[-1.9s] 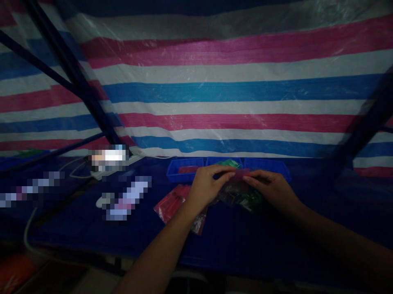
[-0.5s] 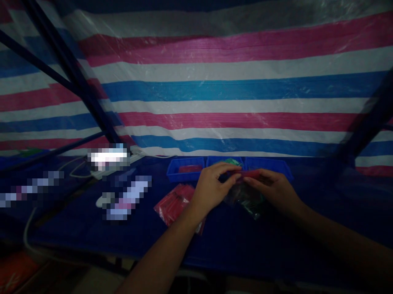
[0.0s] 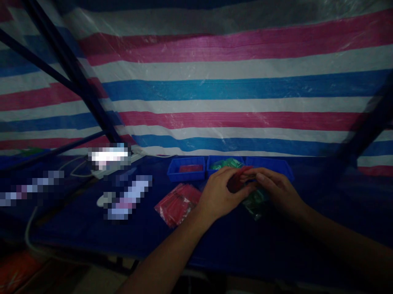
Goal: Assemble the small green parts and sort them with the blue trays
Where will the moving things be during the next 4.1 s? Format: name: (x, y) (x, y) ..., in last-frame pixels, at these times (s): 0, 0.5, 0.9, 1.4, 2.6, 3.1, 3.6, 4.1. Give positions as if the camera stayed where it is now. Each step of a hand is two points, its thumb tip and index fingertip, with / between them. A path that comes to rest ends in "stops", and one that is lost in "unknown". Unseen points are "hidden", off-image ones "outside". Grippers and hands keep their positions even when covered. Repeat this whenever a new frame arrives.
red zip bag: (241, 178) (245, 183) (246, 178) (230, 162) (192, 165) stops
left hand: (254, 188)/(249, 174) (246, 181)/(249, 181) (251, 187)/(244, 176) (224, 164)/(214, 153) (196, 165)/(196, 162) (208, 179)/(203, 169) (206, 182)/(200, 167) (203, 178)/(203, 178)
right hand: (256, 176)/(246, 176) (252, 181)/(251, 173) (256, 172)/(257, 173) (257, 170)/(259, 174) (250, 178)/(254, 185) stops

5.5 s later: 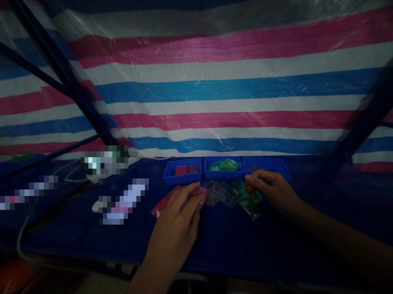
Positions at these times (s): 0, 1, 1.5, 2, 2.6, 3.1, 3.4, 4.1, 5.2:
red zip bag: (196, 198) (238, 177) (238, 177) (238, 180) (238, 175) (237, 172) (216, 163) (188, 169) (184, 172)
left hand: (200, 208)/(210, 196) (235, 184)/(235, 165) (235, 183)/(234, 166) (236, 178)/(242, 174) (240, 183)/(239, 165) (235, 179)/(228, 166) (207, 160)/(201, 152) (183, 165)/(182, 161) (229, 199)/(235, 196)
right hand: (247, 178)/(250, 189) (243, 182)/(242, 180) (245, 179)/(244, 179) (246, 179)/(241, 179) (247, 177)/(242, 178) (252, 173)/(250, 176) (249, 174)/(245, 177) (245, 179)/(243, 182) (236, 211)/(228, 213)

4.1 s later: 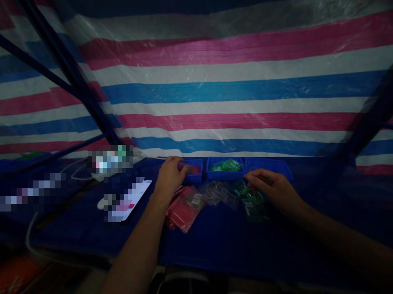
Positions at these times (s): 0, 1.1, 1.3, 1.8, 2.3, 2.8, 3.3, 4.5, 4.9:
left hand: (186, 165)/(185, 161) (231, 199)/(237, 196) (231, 199)/(237, 194) (232, 202)/(241, 188) (233, 204)/(243, 188) (235, 192)/(243, 178) (235, 190)/(239, 177) (245, 191)/(245, 187) (238, 186)/(240, 185)
right hand: (247, 179)/(245, 182) (238, 211)/(230, 213) (240, 209)/(233, 210) (243, 206)/(236, 205) (242, 207)/(234, 207) (241, 193)/(238, 187) (241, 190)/(239, 186) stops

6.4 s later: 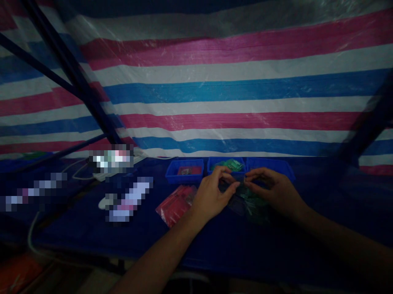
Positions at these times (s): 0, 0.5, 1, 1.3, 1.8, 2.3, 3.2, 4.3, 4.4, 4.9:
small clear zip bag: (239, 179) (254, 173) hidden hidden hidden hidden hidden hidden hidden hidden
small clear zip bag: hidden hidden hidden hidden hidden hidden (235, 196) (238, 185) stops
left hand: (238, 185)/(234, 176) (238, 201)/(237, 190) (234, 198)/(238, 193) (234, 200)/(238, 195) (236, 199)/(236, 196) (238, 202)/(234, 199) (234, 195)/(237, 194) (239, 189)/(239, 177) (241, 189)/(241, 176) (234, 187)/(236, 183)
right hand: (247, 185)/(247, 178) (257, 173)/(252, 171) (249, 186)/(244, 184) (248, 189)/(243, 188) (246, 193)/(241, 190) (246, 193)/(241, 191) (243, 196)/(240, 190) (246, 186)/(247, 188) (248, 184)/(248, 185) (245, 192)/(245, 189)

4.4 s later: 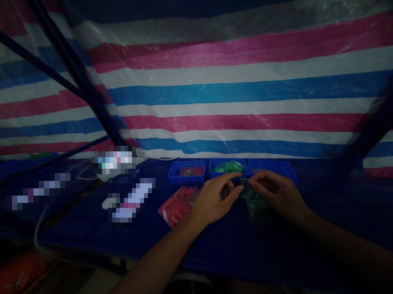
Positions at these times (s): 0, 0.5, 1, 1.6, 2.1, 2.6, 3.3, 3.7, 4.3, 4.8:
red zip bag: (185, 206) (185, 206) (185, 206) (185, 206) (185, 206) (185, 206) (185, 206) (185, 206) (185, 206) (193, 210)
small clear zip bag: (243, 183) (241, 184) (239, 187) (240, 188) (240, 190) (239, 189) (241, 186) (255, 175) hidden hidden
left hand: (243, 191)/(244, 177) (236, 189)/(238, 184) (239, 190)/(236, 179) (239, 188)/(241, 184) (239, 194)/(242, 193) (236, 189)/(239, 188) (239, 189)/(234, 183) (237, 189)/(238, 181) (198, 221)/(199, 205) (191, 195)/(193, 192)
right hand: (250, 186)/(251, 186) (248, 193)/(248, 190) (248, 190)/(246, 185) (248, 191)/(246, 187) (248, 194)/(246, 192) (249, 193)/(248, 192) (250, 189)/(247, 186) (262, 173)/(258, 172) (254, 180)/(252, 176) (254, 179)/(252, 176)

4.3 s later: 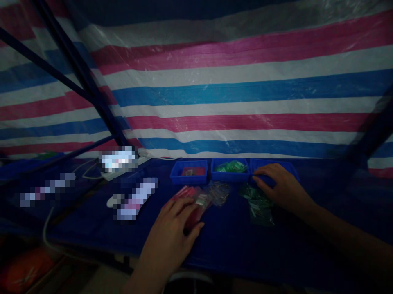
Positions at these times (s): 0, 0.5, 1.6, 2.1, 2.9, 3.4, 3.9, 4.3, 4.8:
red zip bag: (196, 209) (196, 209) (245, 181) (245, 183) (243, 182) (243, 183) (245, 181) (246, 181) (216, 158)
left hand: (201, 220)/(201, 204) (193, 194)/(195, 191) (244, 176)/(240, 174) (248, 180)/(246, 177) (247, 185)/(244, 174) (246, 191)/(245, 180) (247, 187)/(242, 176) (247, 187)/(240, 173) (211, 159)/(206, 152)

